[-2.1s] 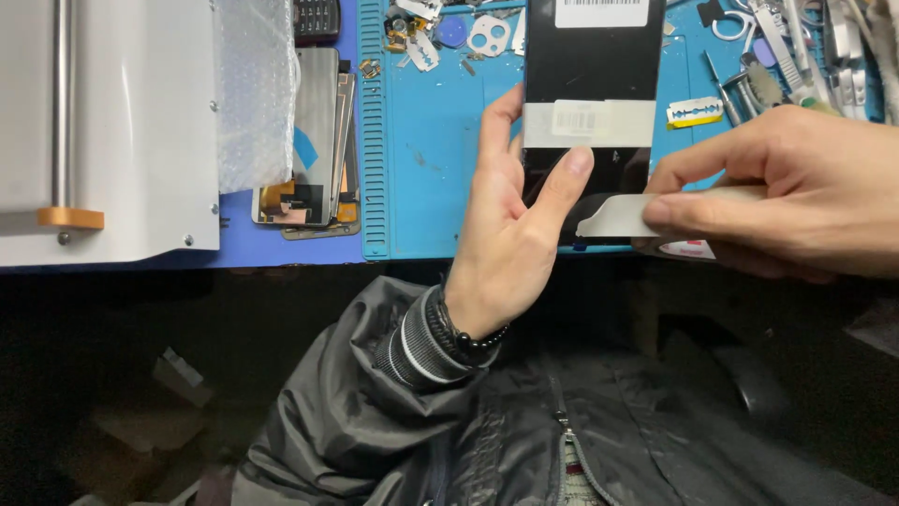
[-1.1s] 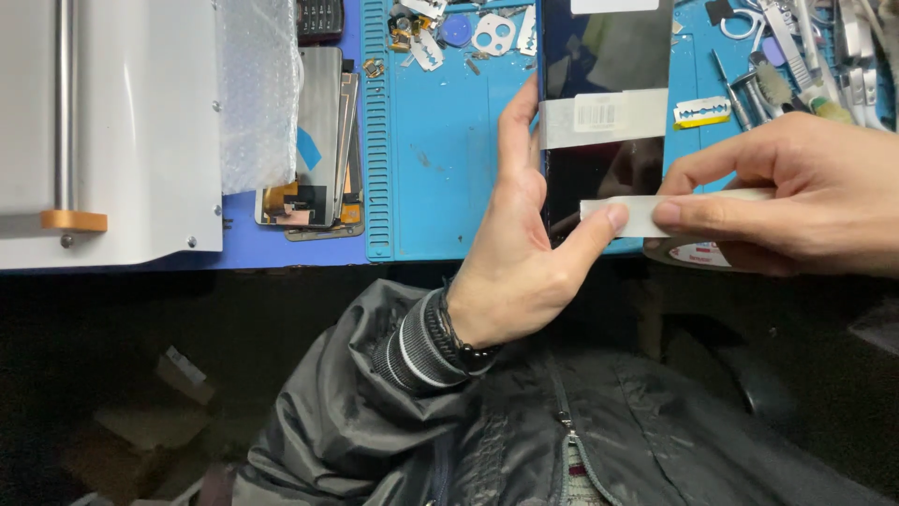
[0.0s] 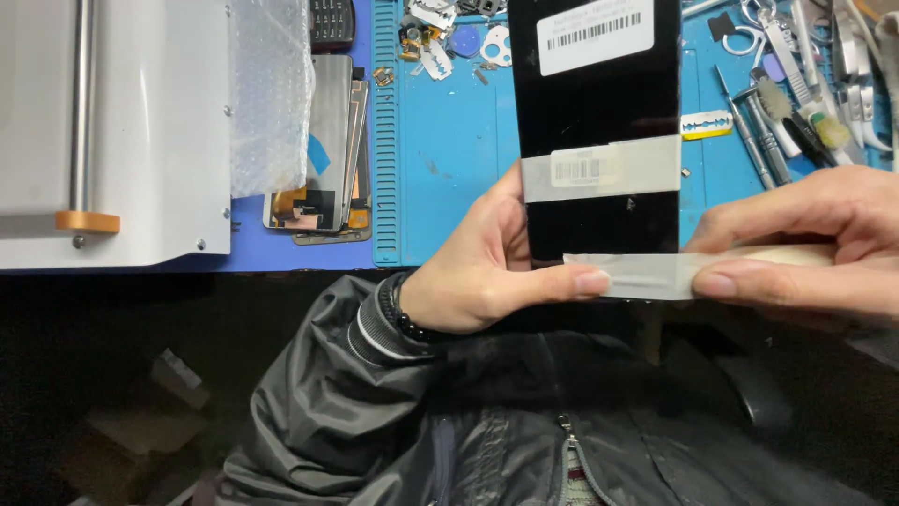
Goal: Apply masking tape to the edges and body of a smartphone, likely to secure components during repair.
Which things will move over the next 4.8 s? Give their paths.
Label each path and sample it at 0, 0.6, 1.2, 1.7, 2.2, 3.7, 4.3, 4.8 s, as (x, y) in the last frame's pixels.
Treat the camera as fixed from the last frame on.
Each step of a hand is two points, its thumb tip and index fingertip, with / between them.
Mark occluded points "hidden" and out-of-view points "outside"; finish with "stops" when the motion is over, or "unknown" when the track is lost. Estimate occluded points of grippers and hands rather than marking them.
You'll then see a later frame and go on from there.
blue smartphone: (600, 138) (605, 125) (571, 121) (573, 118) (605, 130) (554, 147) (551, 133) (547, 139)
roll of masking tape: (780, 270) (785, 262) (748, 253) (754, 253) (700, 271) (763, 219) stops
left hand: (586, 289)/(596, 172) (589, 264)/(606, 163) (616, 264)/(590, 159) (625, 276)/(582, 114) (619, 301)/(603, 95) (596, 303)/(621, 156) (631, 245)/(642, 189) (593, 264)/(605, 159)
right hand: (715, 290)/(697, 308) (723, 280)/(703, 299) (676, 266)/(660, 273) (685, 256)/(659, 276) (656, 287)/(650, 288) (715, 239)/(710, 252) (692, 237)/(687, 238) (691, 243)/(654, 227)

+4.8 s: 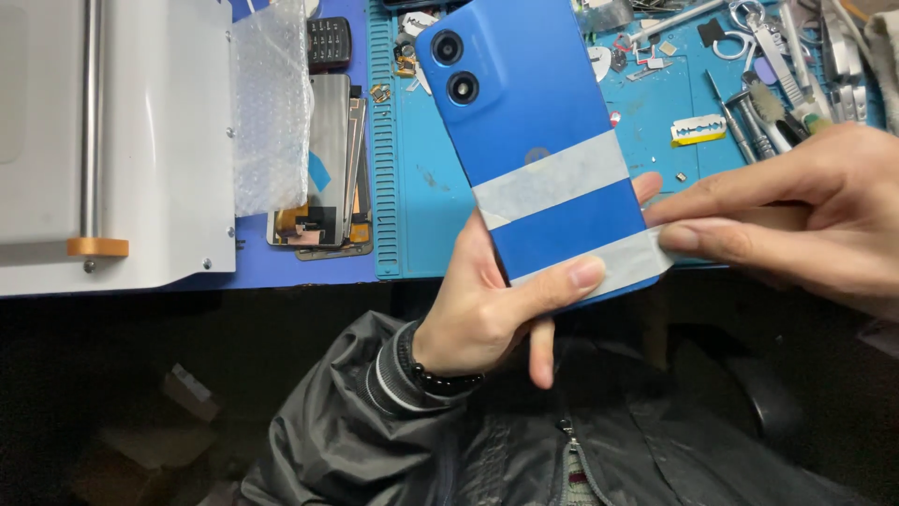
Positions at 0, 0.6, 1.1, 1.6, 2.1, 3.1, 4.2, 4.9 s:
blue smartphone: (539, 152) (536, 127) (558, 114) (529, 137) (553, 129) (565, 143) (516, 151) (536, 122)
roll of masking tape: (759, 228) (704, 246) (747, 221) (692, 251) (672, 240) (677, 278) (717, 205) (727, 200)
left hand: (588, 275)/(598, 170) (585, 274)/(556, 121) (537, 253)/(537, 114) (595, 280)/(545, 117) (591, 281)/(515, 80) (595, 311)/(558, 97) (576, 298)/(597, 189) (568, 259)/(604, 205)
right hand: (687, 251)/(650, 235) (645, 253)/(626, 252) (677, 210)/(653, 214) (626, 257)/(611, 275) (628, 264)/(624, 263) (651, 289)/(611, 297) (654, 222)/(659, 220) (662, 220)/(653, 211)

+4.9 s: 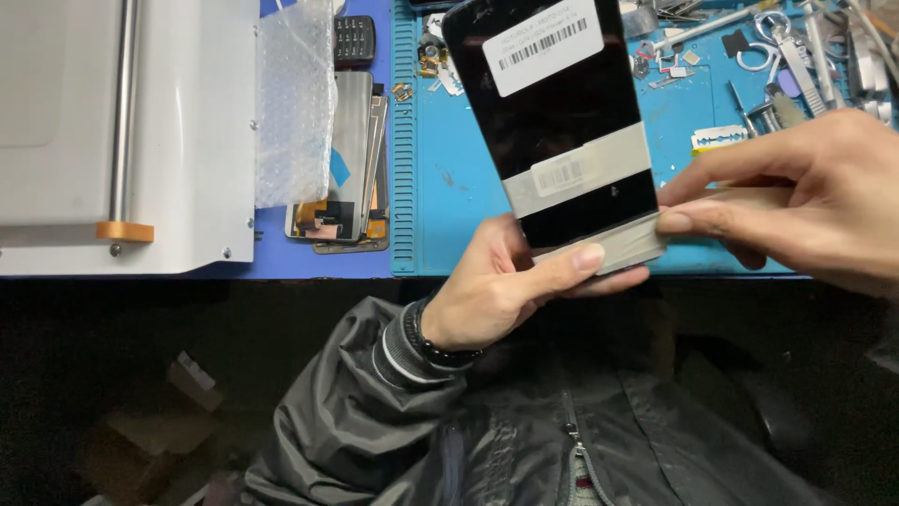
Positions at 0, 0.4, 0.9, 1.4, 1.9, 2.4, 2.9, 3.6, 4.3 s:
blue smartphone: (559, 124) (551, 119) (523, 123) (502, 105) (436, 89) (524, 89) (584, 67) (637, 224) (633, 137)
roll of masking tape: (744, 208) (721, 216) (688, 219) (678, 219) (689, 174) (746, 169) (732, 184) (800, 167) (789, 114)
left hand: (587, 259)/(623, 208) (585, 246)/(603, 216) (595, 231)/(592, 204) (602, 221)/(591, 188) (578, 228)/(564, 181) (622, 165)/(609, 129) (656, 169)/(659, 134) (632, 149)/(623, 110) (633, 78)/(631, 62)
right hand: (679, 225)/(669, 216) (660, 226)/(655, 222) (639, 230)/(640, 230) (634, 224)/(621, 218) (718, 142)/(698, 121) (647, 172)/(750, 127) (683, 219)/(720, 118) (732, 236)/(832, 80) (677, 177)/(837, 68)

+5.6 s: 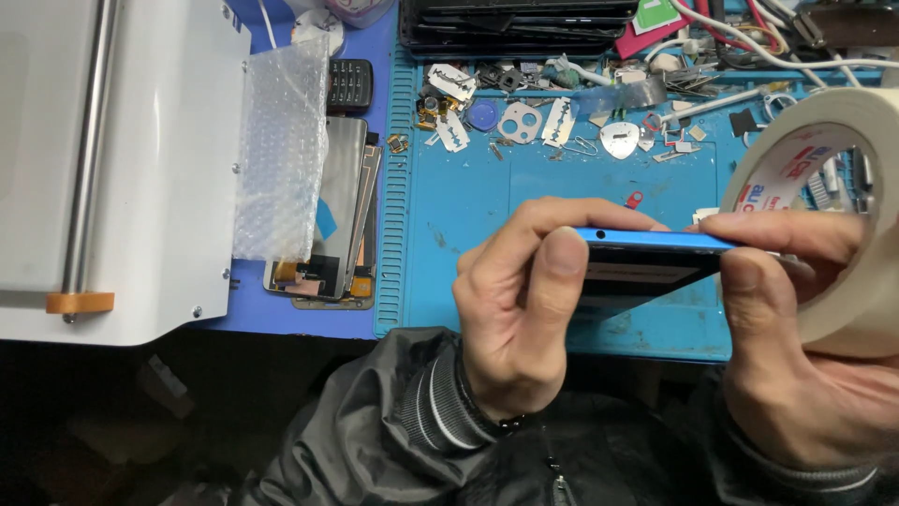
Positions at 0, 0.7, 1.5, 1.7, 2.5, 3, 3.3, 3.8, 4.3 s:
blue smartphone: (643, 270) (640, 266) (639, 281) (654, 266) (640, 264) (644, 252) (648, 250) (624, 285) (617, 281)
roll of masking tape: (829, 218) (790, 211) (759, 163) (795, 182) (762, 180) (786, 178) (783, 183) (706, 169) (669, 174)
left hand: (572, 244)/(626, 222) (601, 249)/(620, 222) (649, 302)/(631, 250) (656, 290)/(639, 239) (647, 282)/(624, 233) (653, 274)/(628, 226) (655, 275)/(629, 226) (643, 293)/(627, 245) (646, 299)/(628, 254)
right hand: (736, 249)/(732, 232) (770, 252)/(780, 199) (675, 271)/(764, 110) (773, 249)/(790, 142) (741, 231)/(773, 109) (804, 191)/(732, 198) (775, 200)/(725, 197) (600, 250)/(651, 134) (585, 248)/(622, 163)

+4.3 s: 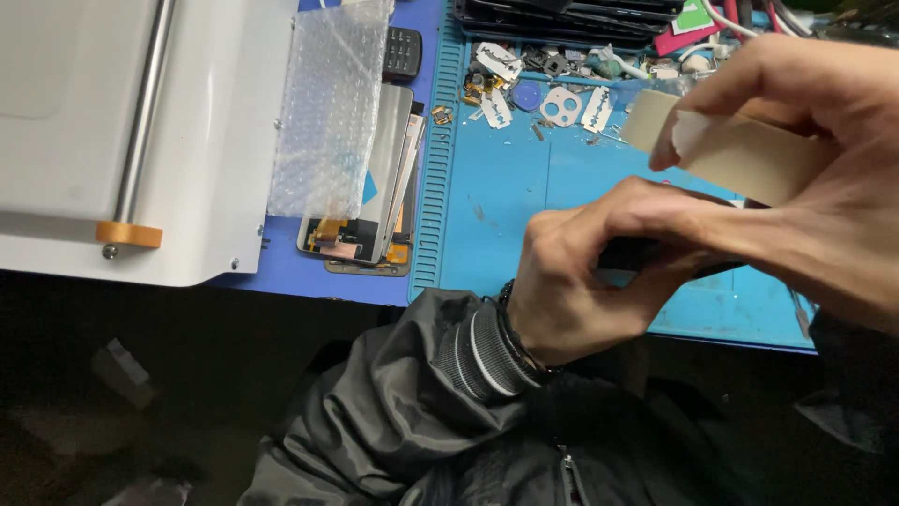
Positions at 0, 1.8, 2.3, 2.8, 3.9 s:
blue smartphone: (671, 250) (676, 246) (698, 204) (698, 231) (706, 233)
roll of masking tape: (730, 152) (752, 161) (737, 189) (726, 209) (777, 196)
left hand: (697, 268)/(695, 219) (702, 271)/(690, 225) (686, 212)/(685, 161) (685, 169)/(686, 154) (680, 186)/(709, 159)
right hand: (638, 220)/(684, 140) (687, 245)/(696, 176) unknown

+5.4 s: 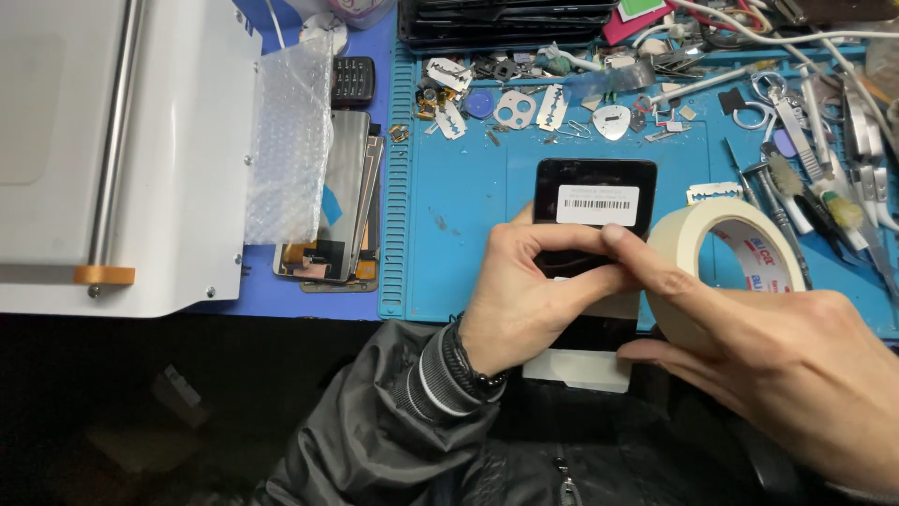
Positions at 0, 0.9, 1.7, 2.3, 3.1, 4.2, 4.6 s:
blue smartphone: (587, 270) (628, 238) (602, 229) (604, 233) (603, 230) (603, 225) (623, 237)
roll of masking tape: (725, 274) (782, 257) (785, 228) (789, 219) (789, 218) (785, 210) (834, 191)
left hand: (625, 278)/(627, 248) (663, 268)/(575, 88) (662, 254)/(608, 181) (655, 241)/(609, 187) (656, 243)/(605, 182) (642, 224)/(600, 186) (674, 248)/(620, 202)
right hand: (646, 365)/(610, 241) (795, 305)/(776, 267) (694, 237)/(673, 232) (703, 243)/(690, 229) (696, 235)/(677, 233) (699, 236)/(678, 228) (740, 277)/(736, 219)

